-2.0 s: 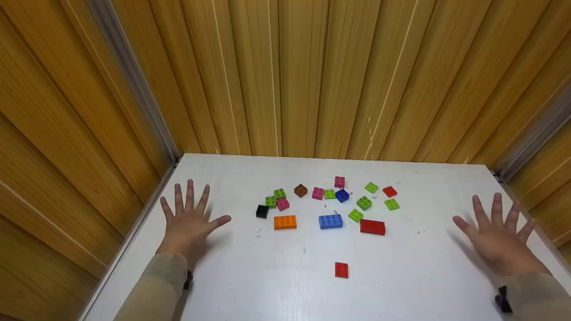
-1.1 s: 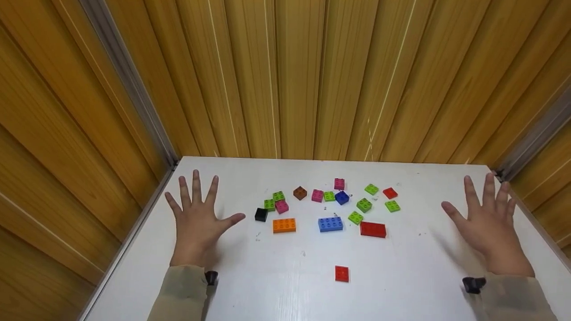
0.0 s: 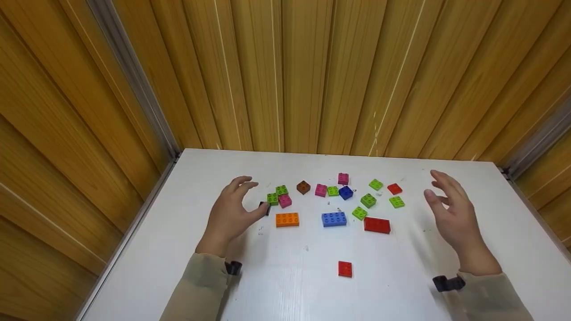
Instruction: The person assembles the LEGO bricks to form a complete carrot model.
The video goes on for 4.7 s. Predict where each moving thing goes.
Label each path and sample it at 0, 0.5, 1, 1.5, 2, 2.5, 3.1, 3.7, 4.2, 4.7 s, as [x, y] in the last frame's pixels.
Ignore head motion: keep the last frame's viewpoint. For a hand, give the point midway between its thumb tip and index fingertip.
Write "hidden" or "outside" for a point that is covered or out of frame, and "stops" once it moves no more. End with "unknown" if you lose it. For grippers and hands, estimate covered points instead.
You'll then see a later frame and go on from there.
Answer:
orange 2x4 LEGO brick: [287, 219] [287, 219] [287, 219] [287, 219] [287, 219] [288, 219] [294, 222] [304, 226] [318, 234] [336, 239]
left hand: [268, 197] [281, 206] [286, 216] [285, 218] [285, 221] [286, 223] [292, 227] [301, 232] [315, 239] [332, 244]
right hand: [432, 183] [393, 205] [365, 236] [357, 264] [354, 272] [354, 273] [354, 268] stops

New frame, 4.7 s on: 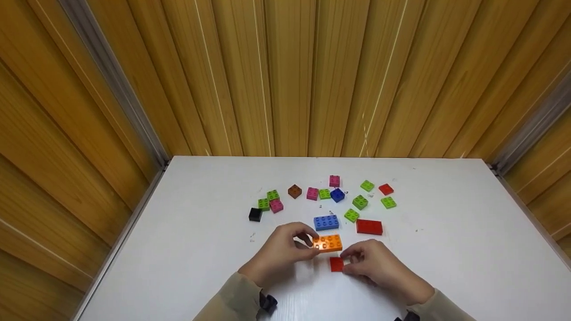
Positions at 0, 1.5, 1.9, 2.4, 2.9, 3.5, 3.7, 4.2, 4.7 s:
orange 2x4 LEGO brick: [327, 243] [335, 260] stops
left hand: [324, 248] [334, 267] [335, 267] [337, 265] [338, 267] [338, 267] [337, 266] [337, 261] [324, 224]

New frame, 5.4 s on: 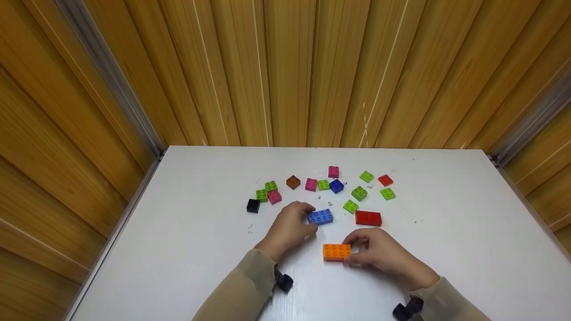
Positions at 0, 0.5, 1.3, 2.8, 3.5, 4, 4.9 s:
light blue 2x4 LEGO brick: [320, 217] [319, 218] [324, 226] [325, 242] stops
left hand: [321, 222] [322, 223] [327, 230] [333, 246] stops
right hand: [348, 257] [347, 254] [347, 251] [348, 252] [348, 252] [352, 236] [378, 219]

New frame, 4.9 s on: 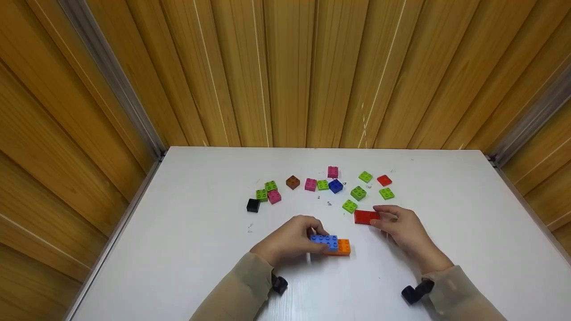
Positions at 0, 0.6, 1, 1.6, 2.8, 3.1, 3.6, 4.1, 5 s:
red 2x4 LEGO brick: [367, 218] [362, 220] [357, 225] [352, 234] [351, 243] stops
left hand: [334, 247] [334, 248] [334, 248] [335, 248] [334, 248] [333, 248] [333, 247] [332, 246] [283, 201]
right hand: [377, 218] [372, 224] [369, 227] [364, 237] [352, 244] stops

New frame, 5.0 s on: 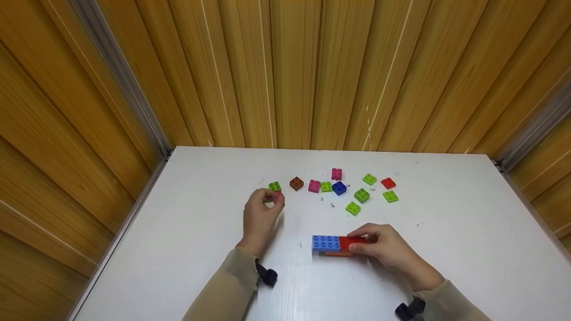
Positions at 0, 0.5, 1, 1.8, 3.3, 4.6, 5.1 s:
black 2x2 LEGO brick: [257, 205] [257, 204] [260, 203] [295, 208] [318, 235] stops
left hand: [287, 202] [265, 207] [268, 205] [303, 212] [328, 239] stops

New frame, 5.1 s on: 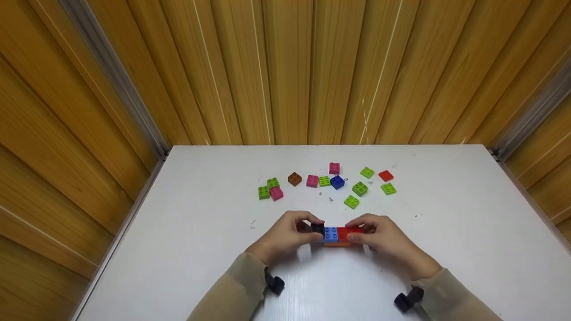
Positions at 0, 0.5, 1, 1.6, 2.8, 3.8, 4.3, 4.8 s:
lime green 2x2 LEGO brick: [360, 189] [360, 189] [360, 189] [365, 191] [374, 203] [363, 223] [362, 231] [359, 232]
right hand: [352, 232] [374, 189] [366, 189] [370, 194] [375, 203] [365, 225] [365, 232] [362, 234]

